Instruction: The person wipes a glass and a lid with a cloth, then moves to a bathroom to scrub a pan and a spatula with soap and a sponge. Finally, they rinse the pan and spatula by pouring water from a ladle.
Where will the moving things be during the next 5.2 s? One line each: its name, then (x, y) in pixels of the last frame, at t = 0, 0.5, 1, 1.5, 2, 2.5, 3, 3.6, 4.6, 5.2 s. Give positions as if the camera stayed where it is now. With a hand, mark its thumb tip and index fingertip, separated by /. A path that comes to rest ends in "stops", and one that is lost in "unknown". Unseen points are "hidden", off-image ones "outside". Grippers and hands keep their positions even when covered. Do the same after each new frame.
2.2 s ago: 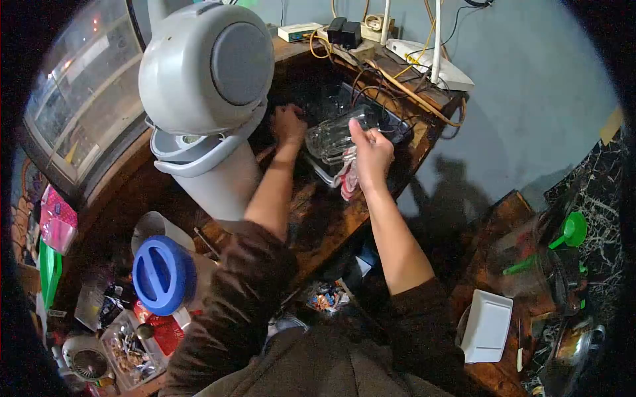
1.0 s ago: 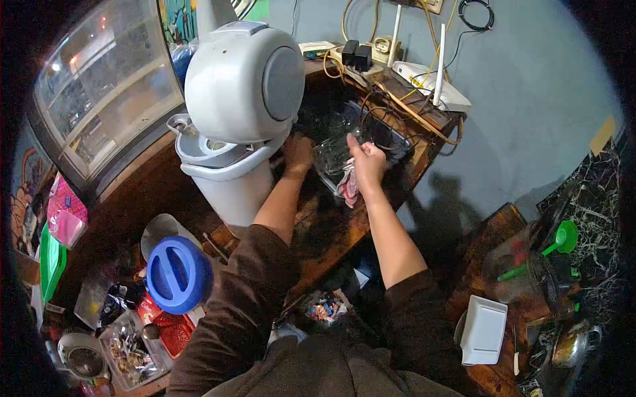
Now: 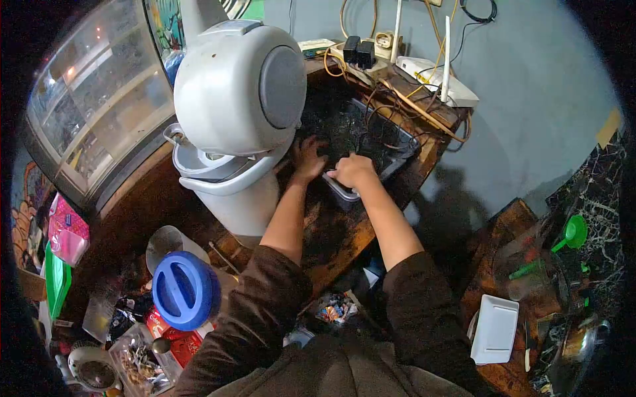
small red and white checked cloth: (353, 207) (361, 237) (368, 270) (376, 344) (363, 333) (423, 377) outside hidden hidden hidden
left hand: (327, 154)/(325, 141) (336, 163)/(334, 156) (341, 220)/(334, 209) (337, 164)/(333, 167) (337, 184)/(337, 171) (428, 370)/(431, 367) outside unknown
right hand: (330, 175)/(339, 170) (345, 170)/(351, 172) (374, 258)/(372, 257) (378, 343)/(375, 338) (361, 335)/(365, 326) (451, 380)/(454, 381) outside unknown

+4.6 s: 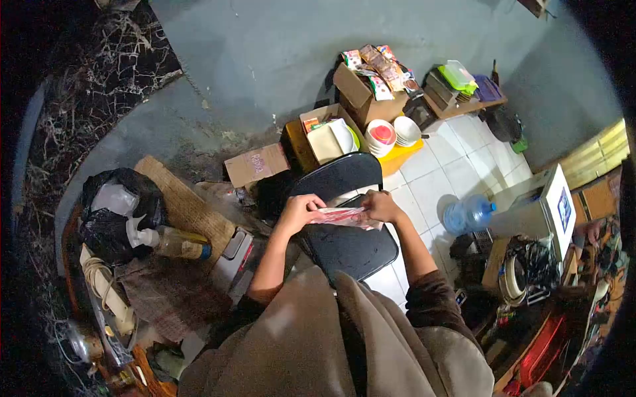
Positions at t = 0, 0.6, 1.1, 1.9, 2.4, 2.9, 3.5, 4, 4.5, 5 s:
small red and white checked cloth: (345, 216) (325, 182) (333, 178) (333, 178) (333, 178) hidden hidden hidden hidden hidden
left hand: (323, 216)/(322, 207) (312, 179)/(304, 164) (322, 219)/(311, 204) (495, 190)/(492, 178) (488, 133)/(486, 132) (519, 108)/(518, 107) (546, 107)/(545, 106) (560, 117)/(560, 117) (576, 148)/(576, 148) (579, 153)/(579, 153)
right hand: (358, 212)/(364, 202) (334, 159)/(334, 150) (375, 244)/(377, 224) (522, 212)/(524, 202) (523, 161)/(523, 155) (535, 129)/(535, 126) (554, 124)/(555, 122) (566, 134)/(567, 134) (580, 167)/(580, 169) (583, 169)/(583, 170)

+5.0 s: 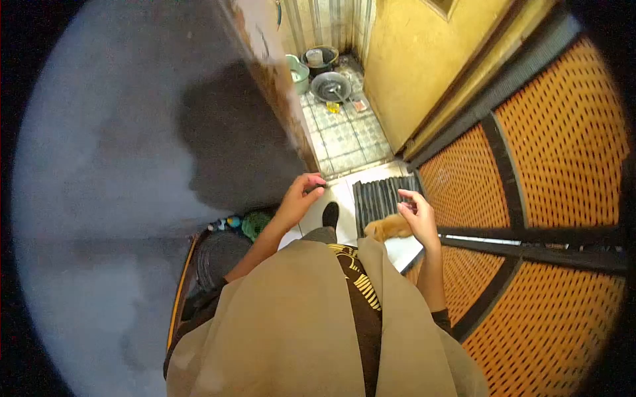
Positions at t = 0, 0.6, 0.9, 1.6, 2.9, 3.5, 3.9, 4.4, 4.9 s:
two-handled metal pan: (331, 87) (331, 87) (331, 87) (331, 87) (341, 80) stops
metal spatula: (336, 92) (336, 92) (336, 92) (336, 92) (350, 80) (350, 77) stops
left hand: (322, 190)/(322, 182) (342, 90)/(336, 84) (331, 57)/(323, 54) (302, 76)/(297, 78) (336, 82)/(337, 83) (338, 73)/(338, 76) (340, 69)/(327, 68) stops
right hand: (401, 205)/(402, 192) (369, 72)/(365, 65) (381, 40)/(377, 35) (333, 73)/(335, 74) (361, 83)/(361, 83) (352, 75)/(353, 76) stops

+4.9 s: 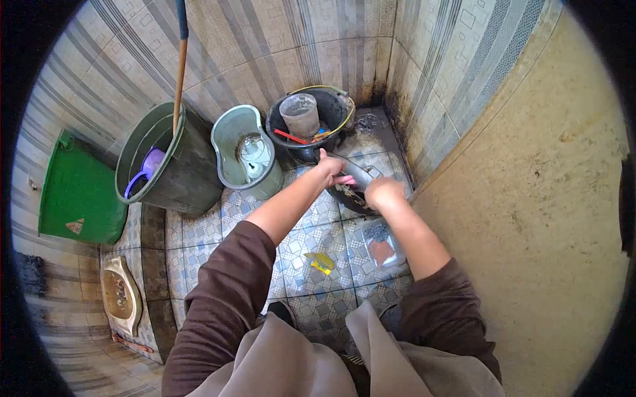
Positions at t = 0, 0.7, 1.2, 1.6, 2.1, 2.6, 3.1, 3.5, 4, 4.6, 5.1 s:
two-handled metal pan: (353, 186) (329, 194) (313, 204) (313, 203) (306, 200) stops
metal spatula: (371, 178) (370, 181) (378, 196) (372, 186) stops
yellow dish soap pouch: (320, 263) (320, 263) (320, 263) (316, 246) (311, 222) (312, 215) (319, 229) (319, 235) (320, 236) (331, 245) (325, 242)
left hand: (344, 168)/(318, 151) (302, 192)/(293, 175) (269, 214)/(266, 197) (271, 216)/(259, 202) (301, 230)/(311, 226) (307, 228)/(314, 222) (314, 227)/(318, 227) (315, 228)/(320, 232) (314, 224)/(320, 231) (327, 238)/(330, 241) (319, 230)/(327, 237)
right hand: (373, 194)/(376, 195) (374, 195)/(376, 198) (379, 219)/(375, 230) (310, 260)/(321, 256) (318, 209)/(319, 200) (309, 208)/(311, 200) (320, 224)/(321, 214) (317, 228)/(320, 220) (314, 221)/(318, 219) (323, 223)/(327, 227) (320, 234)/(322, 227)

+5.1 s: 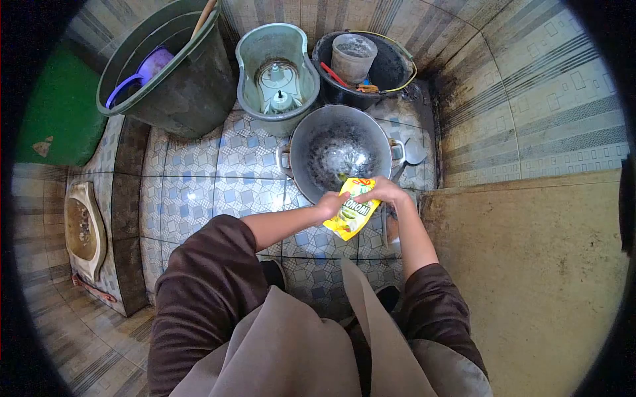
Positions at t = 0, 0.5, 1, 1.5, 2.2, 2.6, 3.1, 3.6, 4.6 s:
yellow dish soap pouch: (352, 208) (349, 209) (362, 226) (365, 233) stops
pinkish-brown sponge: (393, 229) (394, 230) (395, 231) (396, 232) (376, 178) (321, 167) (342, 174) (363, 175) (343, 185)
left hand: (349, 194)/(353, 203) (347, 193)/(349, 201) (351, 222)/(349, 220) (348, 232)/(360, 226) (297, 165)/(295, 157) (317, 160)/(307, 137) (315, 155)/(308, 138) (307, 307)/(314, 290) (292, 169)/(291, 148)
right hand: (357, 201)/(357, 193) (349, 181)/(348, 185) (384, 215)/(382, 216) (390, 223)/(397, 224) (376, 181)/(378, 185) (320, 163)/(323, 165) (339, 179)/(338, 162) (367, 177)/(367, 164) (342, 188)/(345, 182)

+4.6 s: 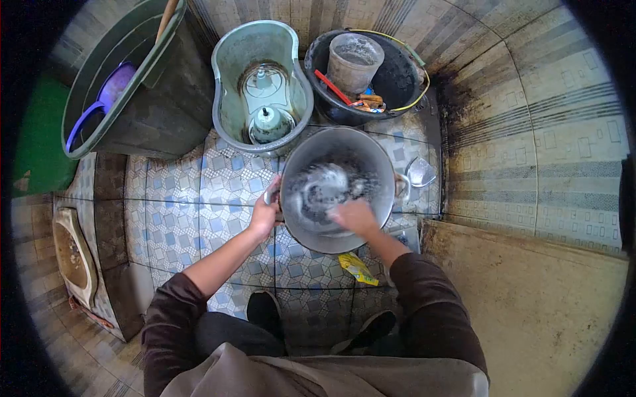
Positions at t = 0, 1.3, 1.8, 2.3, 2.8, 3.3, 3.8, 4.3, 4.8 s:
two-handled metal pan: (337, 190) (348, 190) (350, 185) (355, 186) (359, 187) (356, 183) (352, 187) (352, 190) (347, 191)
pinkish-brown sponge: (340, 214) (357, 209) (360, 183) (355, 128) (363, 141) (318, 192) (322, 188) (327, 199) (325, 150)
left hand: (282, 206)/(280, 178) (311, 201)/(304, 184) (306, 198)/(306, 179) (316, 209)/(319, 190) (321, 210)/(325, 192) (308, 185)/(308, 165) (304, 175)/(302, 161) (308, 196)/(311, 166) (298, 193)/(304, 163)
right hand: (339, 218)/(341, 210) (357, 212)/(354, 196) (349, 192)/(353, 172) (347, 127)/(369, 121) (343, 146)/(365, 128) (312, 199)/(320, 182) (311, 182)/(310, 189) (324, 206)/(330, 184) (316, 150)/(334, 133)

